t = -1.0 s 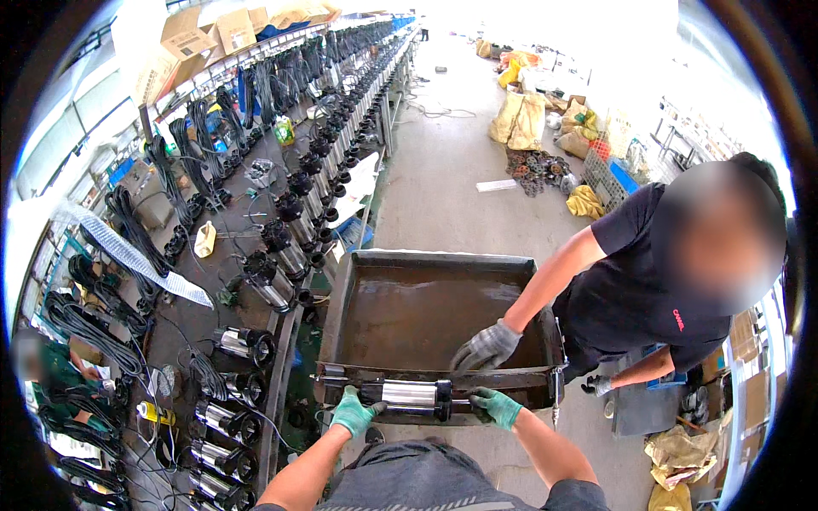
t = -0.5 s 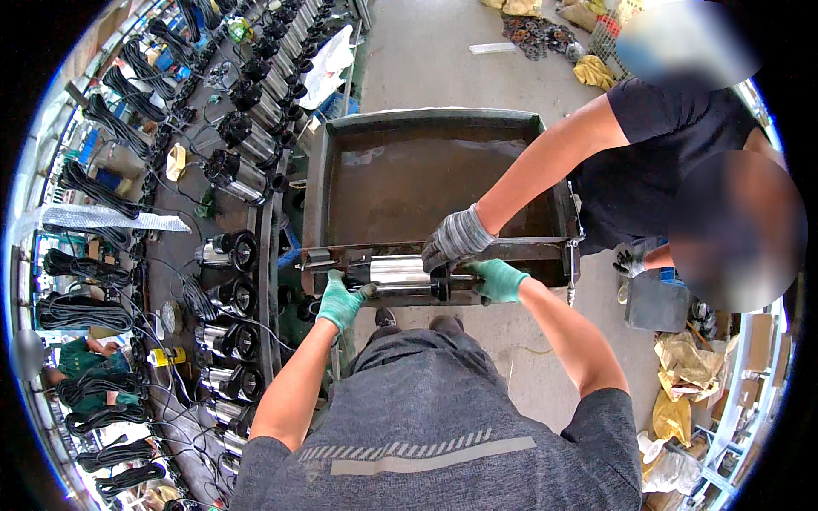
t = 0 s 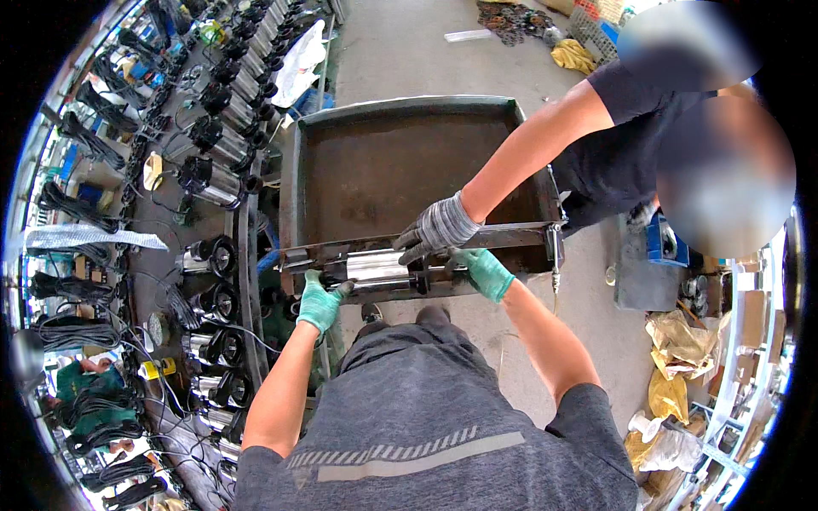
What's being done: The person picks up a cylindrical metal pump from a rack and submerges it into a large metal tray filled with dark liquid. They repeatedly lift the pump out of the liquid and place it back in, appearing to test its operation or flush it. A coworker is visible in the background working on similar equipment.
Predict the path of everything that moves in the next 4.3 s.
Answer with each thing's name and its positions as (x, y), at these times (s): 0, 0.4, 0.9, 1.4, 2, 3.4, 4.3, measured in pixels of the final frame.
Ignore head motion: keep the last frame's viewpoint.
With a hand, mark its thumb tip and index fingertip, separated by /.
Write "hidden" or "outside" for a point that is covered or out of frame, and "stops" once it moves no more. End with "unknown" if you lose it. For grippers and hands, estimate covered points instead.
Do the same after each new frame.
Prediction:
steel and black cylindrical pump: (377, 270) (368, 269) (365, 270) (378, 270) (397, 265) (582, 302) (675, 309)
coiled black power cable: (182, 308) (182, 308) (182, 308) (184, 309) (187, 311) (451, 203) hidden
left hand: (347, 286)/(324, 273) (344, 288)/(321, 275) (342, 288)/(316, 274) (349, 287)/(323, 272) (187, 300)/(171, 309) (418, 307)/(404, 165) (300, 264)/(299, 251)
right hand: (447, 259)/(438, 255) (442, 279)/(441, 273) (477, 262)/(478, 251) (539, 252)/(547, 251) (425, 250)/(429, 235) (615, 359)/(607, 352) (666, 378)/(665, 370)

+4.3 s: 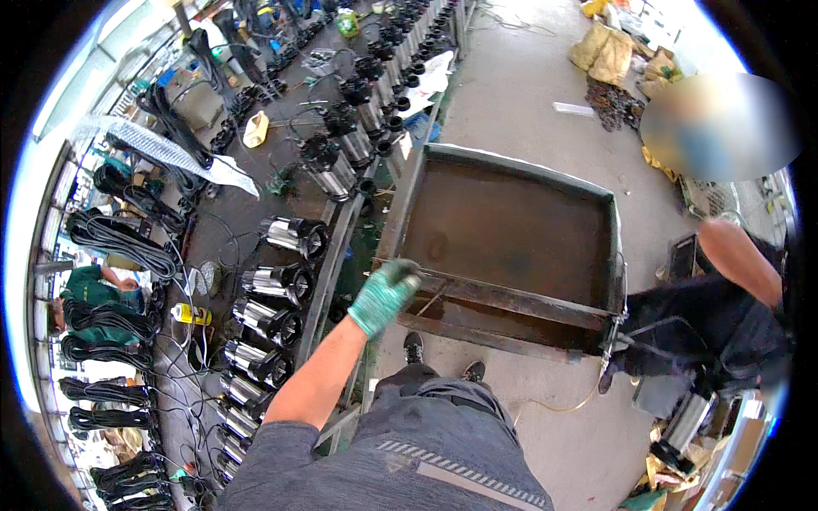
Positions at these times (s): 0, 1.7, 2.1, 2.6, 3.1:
large metal tray cart: (507, 252) (507, 229) (508, 197) (507, 164) (510, 151)
left hand: (415, 279)/(415, 267) (431, 211)/(420, 217) (439, 174)/(427, 178) (451, 135)/(441, 143) (461, 124)/(451, 132)
right hand: (658, 480)/(660, 473) (585, 246)/(584, 256) (584, 207)/(584, 220) (585, 170)/(587, 176) (589, 159)/(593, 166)

